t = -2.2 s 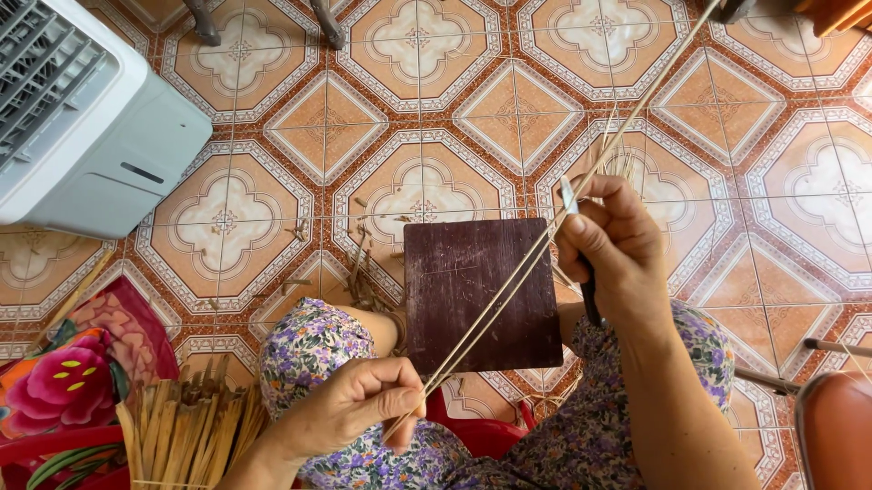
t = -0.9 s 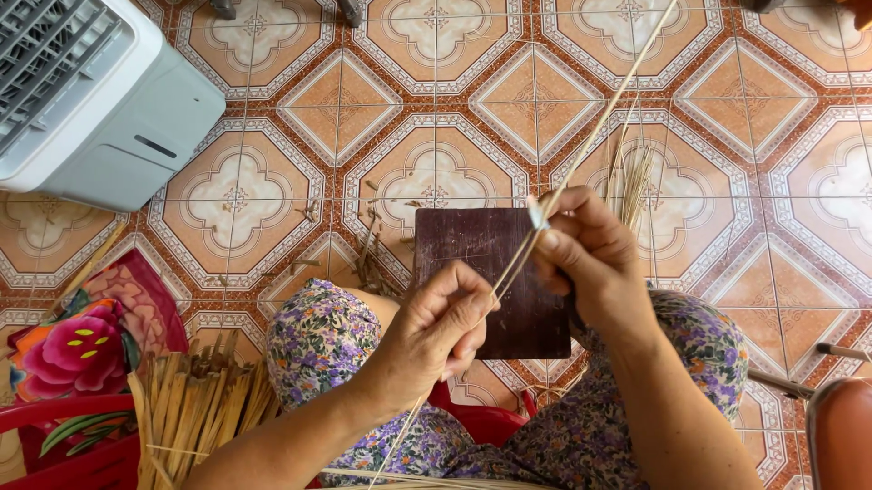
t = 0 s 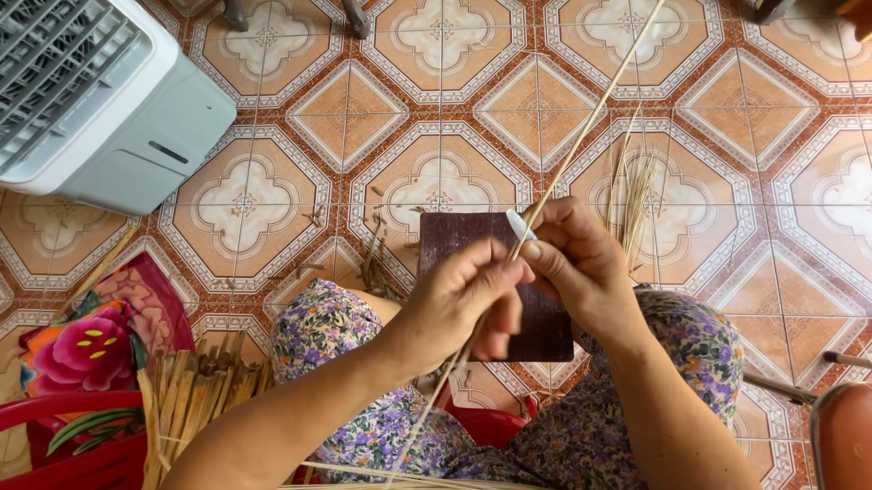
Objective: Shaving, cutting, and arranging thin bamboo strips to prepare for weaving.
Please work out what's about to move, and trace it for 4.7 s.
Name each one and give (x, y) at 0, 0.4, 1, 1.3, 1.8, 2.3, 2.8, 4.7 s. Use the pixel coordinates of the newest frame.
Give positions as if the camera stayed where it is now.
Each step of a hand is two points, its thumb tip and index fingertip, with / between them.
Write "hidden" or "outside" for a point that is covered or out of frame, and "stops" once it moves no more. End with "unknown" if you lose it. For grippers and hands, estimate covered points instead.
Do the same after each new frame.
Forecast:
small black-handled knife: (537, 249) (551, 249) (589, 240) (569, 249) (566, 248) (585, 239) (557, 247) (541, 285)
long split bamboo strip: (515, 253) (519, 256) (501, 297) (494, 295) (484, 292) (453, 327) (415, 316) hidden
bundle of long pale bamboo strips: (422, 482) (422, 482) (422, 482) (422, 482) (422, 482) (422, 482) (422, 482) (347, 344)
left hand: (512, 269)/(527, 290) (490, 298)/(504, 323) (452, 356)/(463, 380) (479, 316)/(504, 325) (476, 299)/(492, 318) (447, 332)/(461, 354) (409, 323)/(433, 331) (386, 197)/(397, 224)
right hand: (529, 245)/(527, 226) (542, 238)/(542, 221) (581, 206)/(582, 194) (559, 217)/(559, 205) (553, 213)/(550, 206) (578, 198)/(576, 188) (537, 198)/(539, 197) (795, 312)/(750, 294)

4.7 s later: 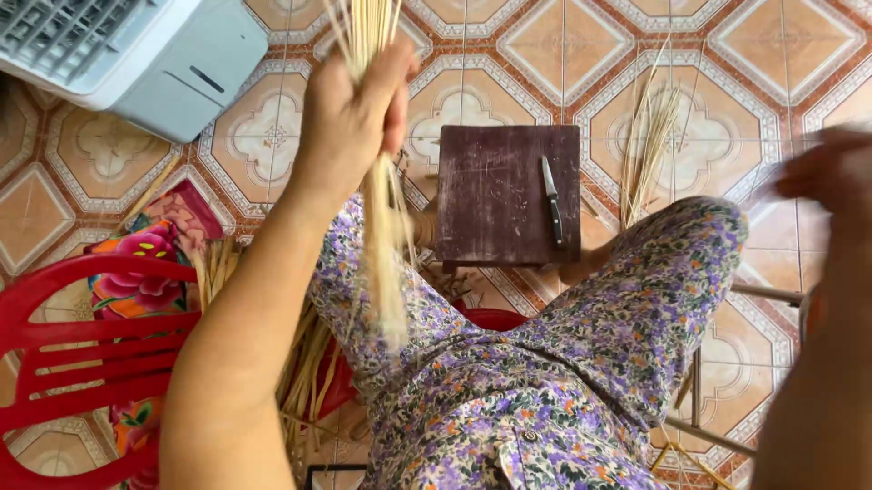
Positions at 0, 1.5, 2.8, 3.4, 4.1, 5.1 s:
bundle of long pale bamboo strips: (372, 95) (447, 68) (579, 70) (557, 70) (551, 59) (559, 55)
left hand: (405, 59)/(416, 98) (523, 152)/(516, 134) (514, 131)/(508, 153) (497, 123)/(492, 146) (493, 123)/(490, 146) (495, 127)/(493, 152)
right hand: (795, 174)/(754, 169) (459, 189)/(467, 162) outside outside outside outside

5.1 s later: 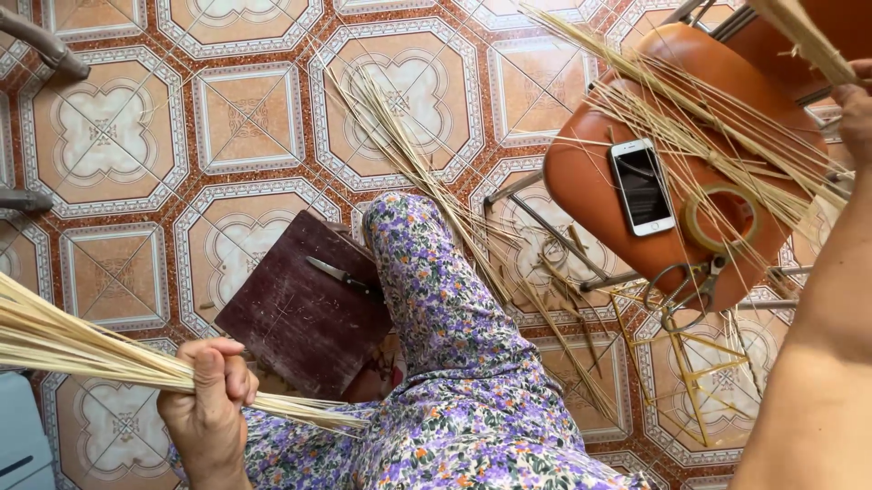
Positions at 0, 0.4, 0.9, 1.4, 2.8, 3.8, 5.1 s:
bundle of long pale bamboo strips: (116, 361) (117, 358) (122, 360) (125, 362) (80, 412) (71, 323) (64, 358)
thick tied bundle of bamboo strips: (815, 44) (766, 67) (770, 71) (817, 87) hidden hidden hidden
slim tied bundle of bamboo strips: (688, 103) (688, 103) (688, 103) (688, 103) (726, 116) (200, 192) hidden
left hand: (206, 350)/(235, 352) (202, 351)/(232, 353) (206, 354)/(233, 354) (208, 350)/(235, 350) (152, 386)/(195, 381) (187, 333)/(223, 320) (105, 325)/(153, 325)
right hand: (840, 94)/(840, 81) (806, 123)/(799, 100) (802, 115)/(802, 103) (728, 135)/(727, 133) (714, 80)/(694, 87) (307, 301)/(306, 294) unknown

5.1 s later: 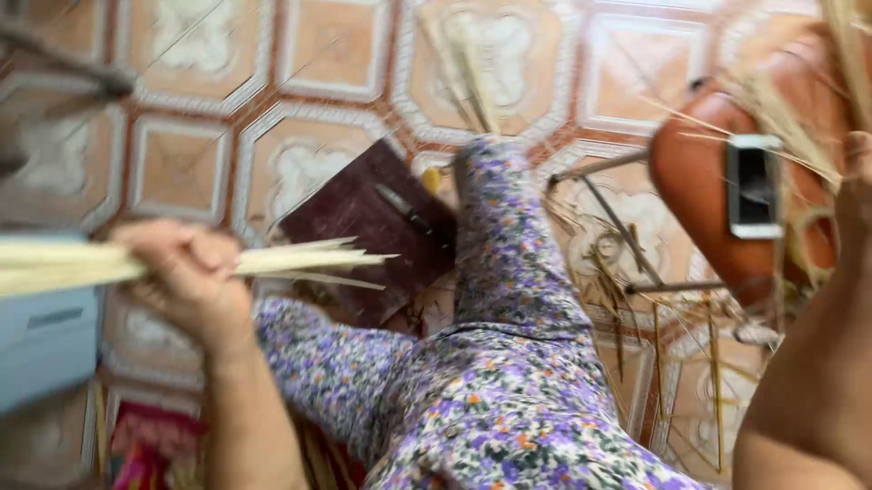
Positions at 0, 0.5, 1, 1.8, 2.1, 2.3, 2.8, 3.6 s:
bundle of long pale bamboo strips: (95, 264) (116, 223) (233, 147) (159, 158) (194, 149) (213, 153) (190, 231) (172, 208)
left hand: (141, 240)/(185, 251) (216, 229)/(236, 226) (295, 215)/(293, 216) (287, 223)/(304, 234) (266, 218)/(286, 210) (263, 213)/(295, 216) (135, 222)/(189, 232) (189, 247)/(220, 266)

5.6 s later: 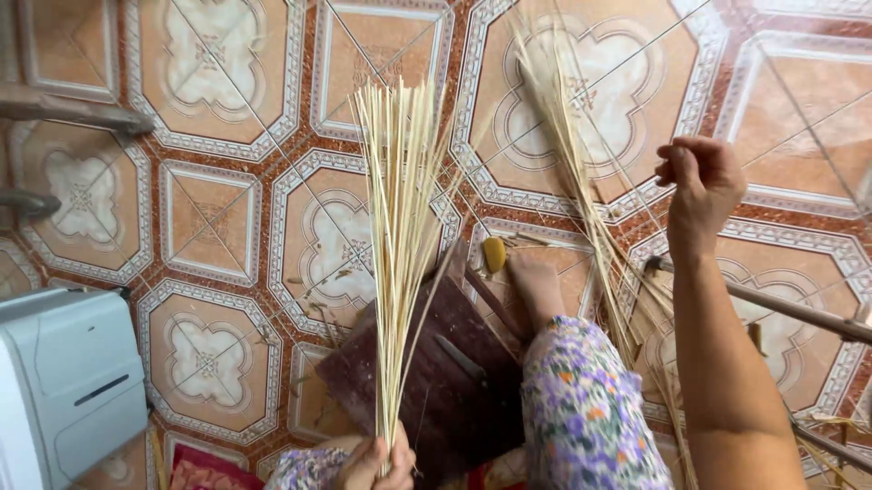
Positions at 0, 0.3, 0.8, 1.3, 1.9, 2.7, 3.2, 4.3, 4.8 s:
bundle of long pale bamboo strips: (394, 306) (341, 413) outside outside outside outside outside outside outside
left hand: (374, 447)/(395, 467) outside outside outside outside outside outside outside outside
right hand: (684, 145)/(682, 142) outside outside outside outside outside outside outside outside

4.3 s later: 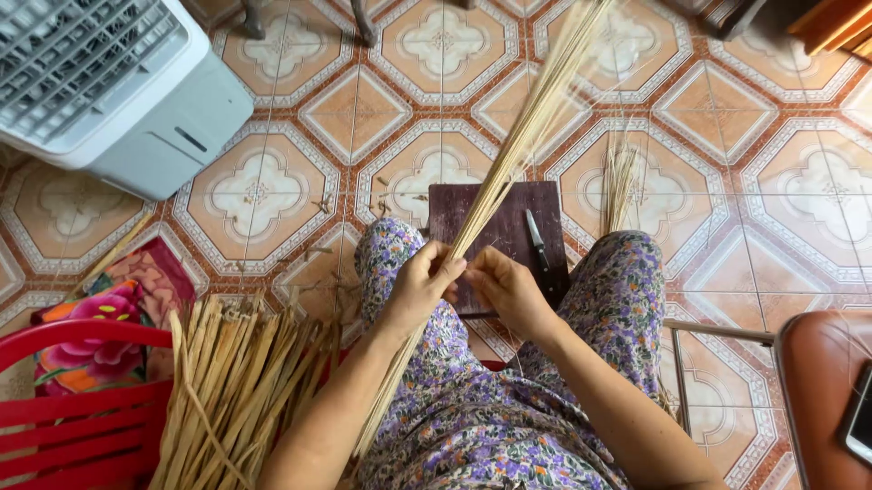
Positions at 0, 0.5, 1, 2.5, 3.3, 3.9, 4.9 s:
bundle of long pale bamboo strips: (480, 215) (476, 204) (481, 218) (504, 222) (478, 170) (604, 154) outside
thin bamboo tying strip: (463, 267) (464, 273) (482, 259) (506, 246) hidden hidden hidden
left hand: (463, 263)/(460, 266) (458, 261)/(456, 255) (471, 267)/(469, 257) (495, 259)/(501, 243) (489, 197)/(491, 202) (593, 279)/(601, 265) (474, 254)/(476, 253)
right hand: (469, 272)/(475, 280) (479, 279)/(482, 278) (503, 231)/(498, 250) (535, 230)/(521, 252) (485, 268)/(475, 262) (659, 308)/(649, 306) outside

